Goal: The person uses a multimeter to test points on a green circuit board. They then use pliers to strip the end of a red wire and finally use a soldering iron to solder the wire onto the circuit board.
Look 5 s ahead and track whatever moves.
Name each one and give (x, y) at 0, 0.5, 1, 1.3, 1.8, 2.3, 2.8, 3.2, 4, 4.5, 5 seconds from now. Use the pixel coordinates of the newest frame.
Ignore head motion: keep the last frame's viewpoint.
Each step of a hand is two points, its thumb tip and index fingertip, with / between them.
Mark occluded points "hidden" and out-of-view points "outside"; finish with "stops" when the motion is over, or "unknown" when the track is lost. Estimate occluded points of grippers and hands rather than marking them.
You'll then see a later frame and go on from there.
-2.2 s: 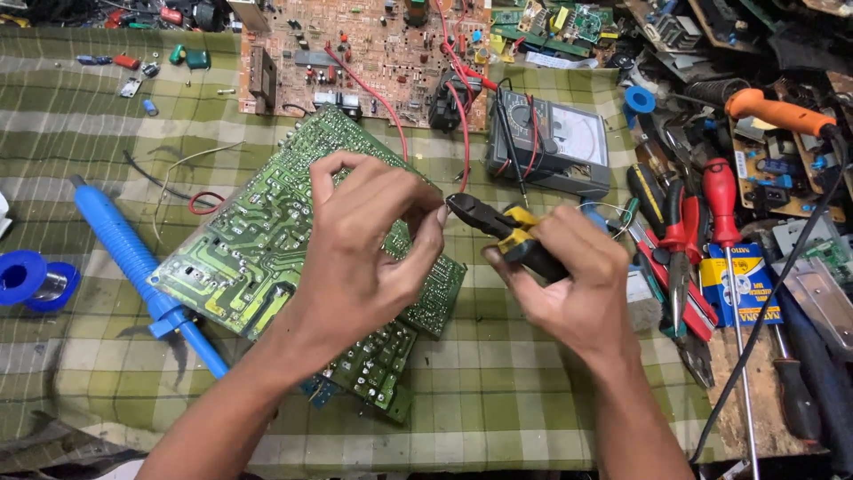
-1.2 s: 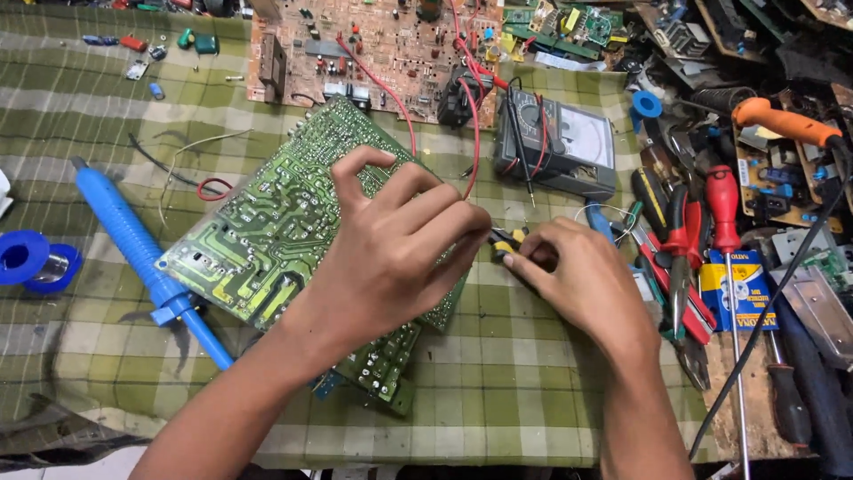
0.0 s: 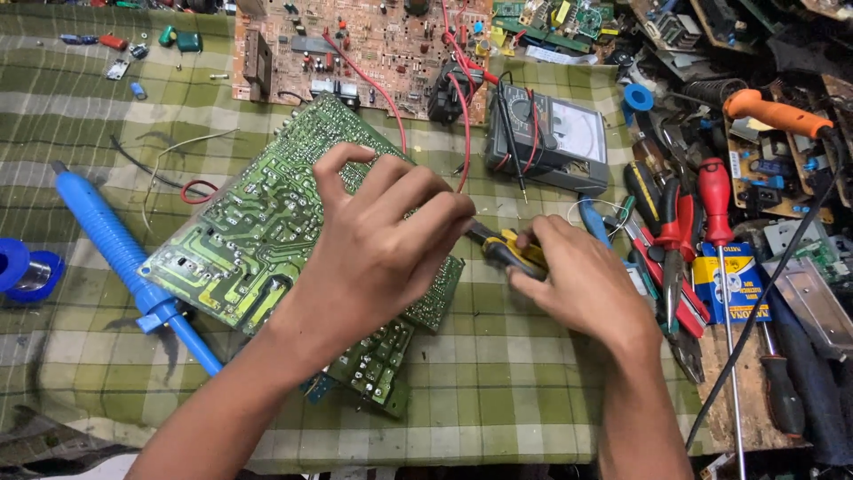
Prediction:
yellow and black cutting pliers: (507, 247) (596, 180) (566, 203) (536, 215) (545, 220) (526, 225) (531, 225) (532, 229) (536, 241) (526, 232) (525, 225)
short thin pale wire: (474, 217) (453, 188) (491, 230) (491, 238) (479, 219) (463, 194) (465, 195) (465, 196) (475, 209) (457, 201) (452, 183)
left hand: (470, 211)/(461, 220) (448, 200)/(451, 187) (467, 219)/(465, 198) (480, 236)/(497, 246) (456, 209)/(455, 196) (463, 208)/(461, 197) (466, 208)/(458, 199) (464, 210)/(457, 199) (471, 219)/(467, 217) (457, 216)/(453, 211) (449, 194)/(440, 189)
right hand: (514, 275)/(527, 252) (580, 219)/(579, 186) (521, 240)/(533, 214) (508, 249)/(529, 239) (527, 248)/(554, 249) (516, 252)/(557, 261) (518, 250)/(556, 263) (519, 246)/(560, 267) (533, 263)/(545, 220) (514, 253)/(562, 245) (511, 249)/(552, 266)

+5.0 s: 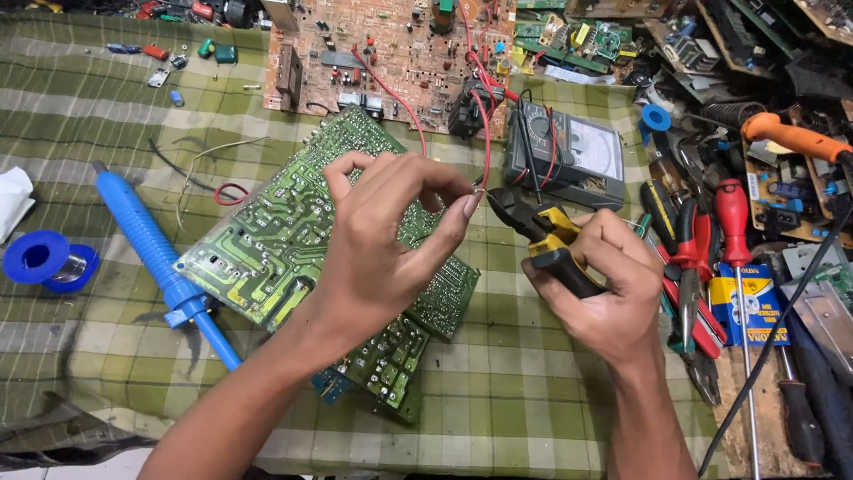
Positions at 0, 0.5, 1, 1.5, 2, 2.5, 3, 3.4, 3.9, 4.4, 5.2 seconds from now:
yellow and black cutting pliers: (545, 236) (540, 236) (541, 239) (533, 237) (531, 241) (513, 254) (525, 242) (653, 214) (527, 249) (518, 273) (518, 273)
short thin pale wire: (480, 192) (481, 196) (481, 197) (482, 197) (470, 206) (472, 204) (465, 200) (491, 219) (496, 224) (508, 254) (509, 249)
left hand: (476, 201)/(468, 197) (481, 210)/(473, 198) (480, 211)/(472, 202) (480, 212)/(475, 202) (470, 219)/(468, 219) (466, 217)/(468, 205) (463, 213)/(457, 222) (490, 229)/(479, 231) (491, 235)/(487, 226) (503, 248)/(481, 264) (494, 245)/(477, 265)
right hand: (531, 258)/(571, 277) (524, 261)/(564, 276) (525, 260)/(565, 277) (514, 264)/(543, 266) (520, 256)/(554, 270) (517, 278)/(501, 272) (511, 263)/(552, 289) (613, 233)/(646, 273) (527, 282)/(544, 264) (511, 272)/(521, 254) (520, 262)/(521, 247)

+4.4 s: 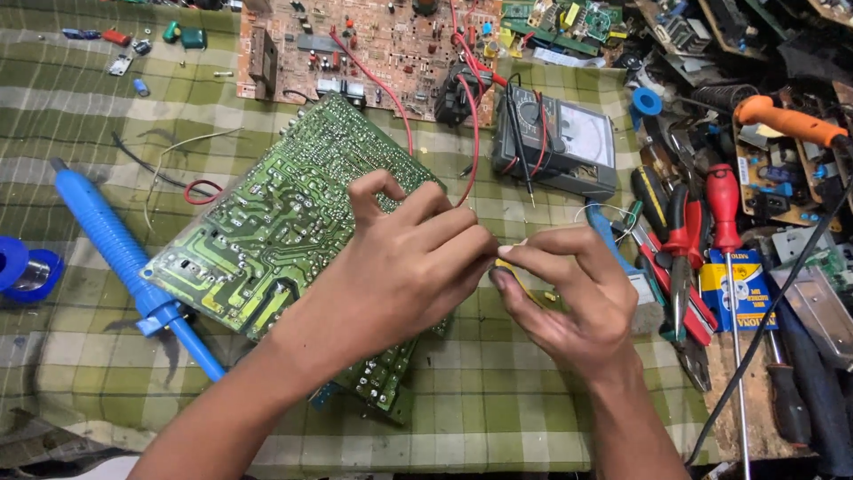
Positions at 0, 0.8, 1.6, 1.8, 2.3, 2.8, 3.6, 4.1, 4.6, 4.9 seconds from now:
orange-handled soldering iron: (754, 111) (754, 111) (754, 111) (754, 111) (754, 111) (754, 111) (754, 111) (760, 116) (825, 377) (525, 382)
left hand: (492, 245)/(469, 262) (482, 240)/(465, 263) (476, 254)/(461, 263) (476, 270)/(466, 262) (466, 305)/(453, 300) (345, 228)/(352, 221) (330, 270)/(344, 269) (324, 263)/(326, 267) (310, 259)/(337, 254) (303, 264)/(353, 248)
right hand: (500, 268)/(511, 250) (510, 258)/(510, 241) (501, 255)/(502, 252) (501, 264)/(499, 268) (529, 253)/(525, 249) (679, 183)/(687, 178) (777, 138)/(755, 131) (790, 130)/(780, 124) (850, 375)/(839, 338) (544, 426)/(557, 419)

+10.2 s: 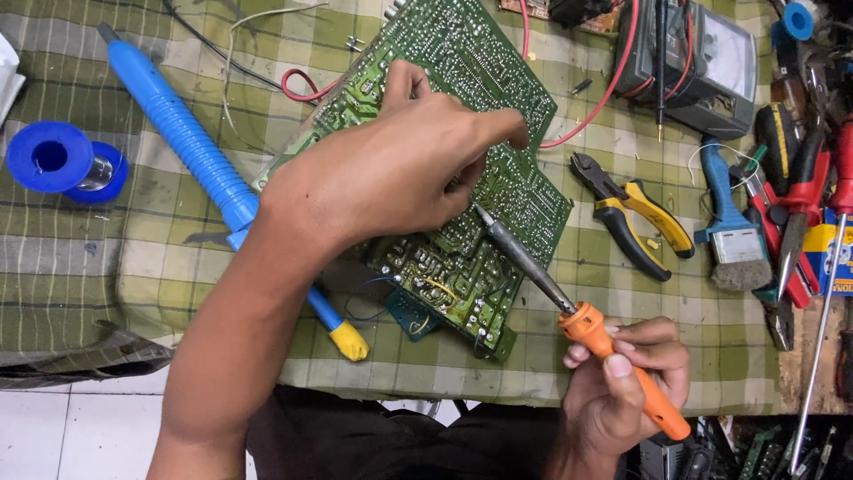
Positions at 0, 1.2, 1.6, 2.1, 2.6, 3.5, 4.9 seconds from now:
right hand: (617, 356)/(624, 366) (617, 356)/(625, 363) (615, 359)/(622, 369) (612, 365)/(621, 369) (611, 363)/(621, 370) (612, 361)/(620, 368) (599, 373)/(610, 373)

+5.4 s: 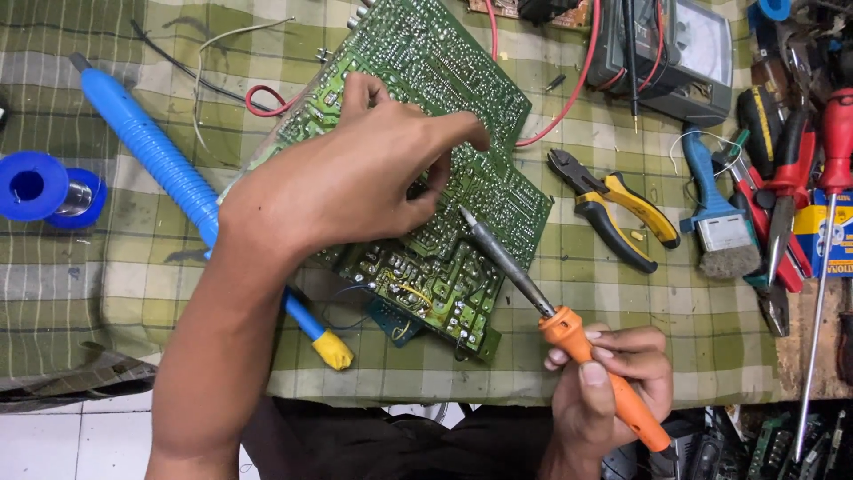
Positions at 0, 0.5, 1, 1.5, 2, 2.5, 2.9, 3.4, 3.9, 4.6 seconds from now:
orange-handled soldering iron: (562, 327) (581, 326) (620, 347) (632, 393) outside outside outside outside outside outside
short thin pale wire: hidden hidden (485, 213) outside outside (474, 468) (471, 421) (480, 423) (484, 427) (487, 428)
left hand: (422, 185)/(474, 163) (420, 184)/(472, 143) (481, 221)/(507, 173) outside outside outside/(446, 453) (462, 440)/(441, 410) (467, 436)/(449, 415) (470, 439)/(449, 394) (472, 436)/(459, 382)
right hand: (592, 366)/(601, 368) (613, 366)/(616, 366) (650, 385)/(648, 384) (661, 437)/(658, 433) outside outside outside outside outside outside

